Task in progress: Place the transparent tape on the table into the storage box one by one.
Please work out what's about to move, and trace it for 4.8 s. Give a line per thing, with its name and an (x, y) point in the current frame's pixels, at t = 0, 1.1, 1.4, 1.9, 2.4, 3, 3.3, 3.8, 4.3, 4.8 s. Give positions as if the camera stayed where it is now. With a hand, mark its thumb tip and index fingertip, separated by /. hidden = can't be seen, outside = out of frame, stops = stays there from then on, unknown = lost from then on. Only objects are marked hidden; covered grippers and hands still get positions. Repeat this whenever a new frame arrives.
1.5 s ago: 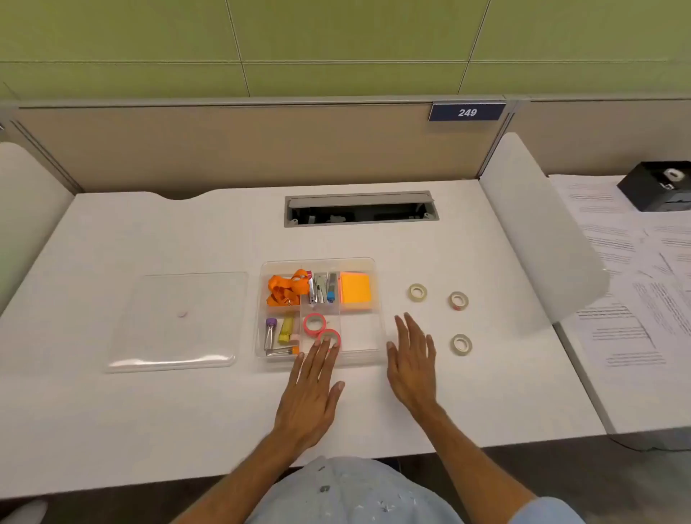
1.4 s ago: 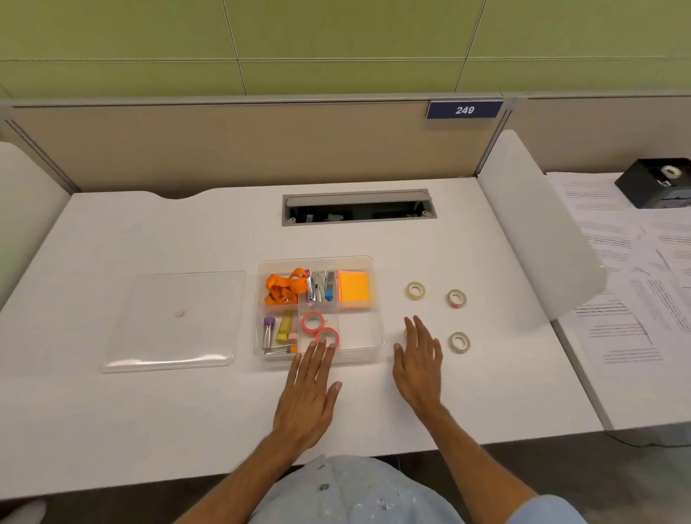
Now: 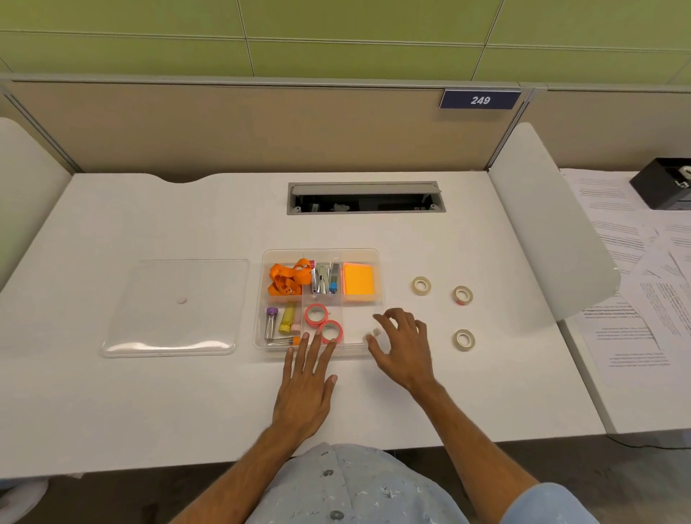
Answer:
small transparent tape roll: (370, 337) (356, 334) stops
small transparent tape roll: (463, 339) (426, 334) (390, 319) (363, 332) stops
small transparent tape roll: (421, 285) (421, 285) (421, 285) (421, 285) (422, 283) (407, 314) (389, 312) (368, 320) stops
small transparent tape roll: (462, 295) (462, 295) (462, 295) (462, 295) (462, 295) (462, 295) (462, 295) (462, 295) (462, 293) (431, 324)
right hand: (375, 334)/(379, 318) (421, 340)/(428, 325) (387, 326)/(393, 310) (375, 332)/(378, 313) (415, 309)/(426, 289) (410, 322)/(415, 317) (390, 323)/(397, 305) (391, 323)/(395, 306) (447, 318)/(461, 296) (436, 331)/(433, 322)

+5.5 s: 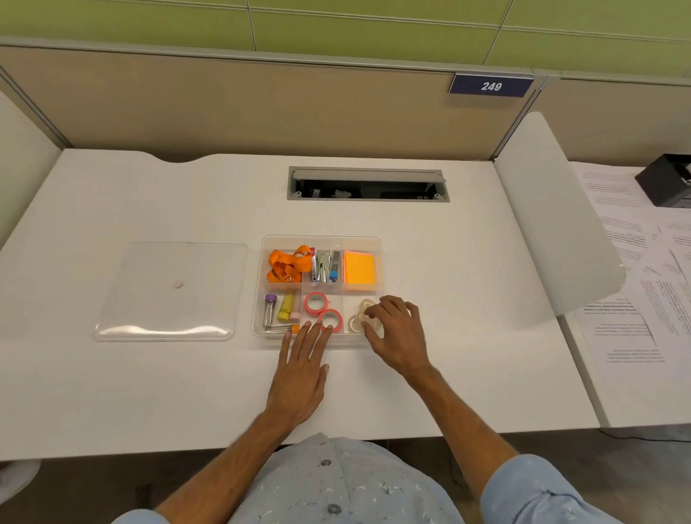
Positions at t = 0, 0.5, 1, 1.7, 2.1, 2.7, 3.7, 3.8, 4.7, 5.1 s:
small transparent tape roll: (366, 308) (366, 306) (364, 308) (351, 301) (351, 301) (351, 301) (351, 301) (351, 301) hidden hidden
small transparent tape roll: (373, 322) hidden hidden hidden hidden (362, 320) (355, 299) stops
right hand: (368, 321)/(370, 315) (369, 310)/(371, 304) (365, 312)/(368, 309) (359, 314)/(359, 297) (359, 316)/(358, 302) (379, 320)/(370, 314) (368, 295)/(369, 295) (368, 294)/(367, 297) (362, 307)/(365, 297) (374, 304)/(372, 293)

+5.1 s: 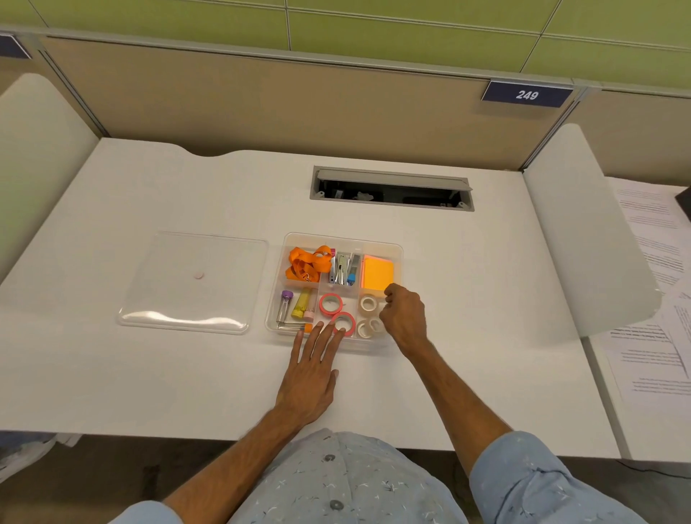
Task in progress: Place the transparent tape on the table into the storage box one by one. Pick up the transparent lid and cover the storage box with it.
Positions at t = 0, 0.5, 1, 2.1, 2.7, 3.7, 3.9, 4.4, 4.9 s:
left hand: (338, 370)/(336, 332) (340, 371)/(338, 332) (339, 372)/(337, 331) (340, 372)/(338, 331) (340, 373)/(337, 331) (283, 335)/(276, 301) (231, 329)/(220, 296) (171, 341)/(170, 310) (165, 334)/(172, 330)
right hand: (390, 310)/(389, 298) (374, 329)/(388, 321) (369, 326)/(385, 315) (372, 329)/(382, 319) (376, 331)/(377, 321) (313, 299)/(320, 273) (254, 314)/(255, 285) (210, 347)/(203, 314) (215, 334)/(214, 329)

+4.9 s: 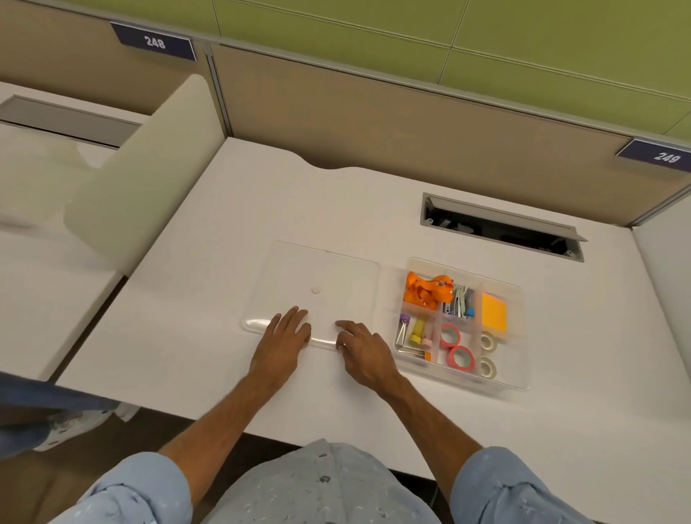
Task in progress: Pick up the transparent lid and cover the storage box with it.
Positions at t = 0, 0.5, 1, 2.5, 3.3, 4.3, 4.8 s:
transparent plastic lid: (313, 294) (305, 283) (303, 276) (457, 315) (454, 318) stops
left hand: (297, 338)/(301, 335) (291, 312)/(300, 298) (252, 266)/(228, 238) (415, 314)/(407, 291) (409, 312)/(400, 295) (451, 356)/(426, 309) (458, 360)/(420, 308)
right hand: (347, 348)/(342, 342) (384, 322)/(364, 289) (376, 292)/(370, 293) (541, 340)/(542, 324) (543, 335)/(541, 321) (509, 356)/(525, 331) (505, 353)/(524, 327)

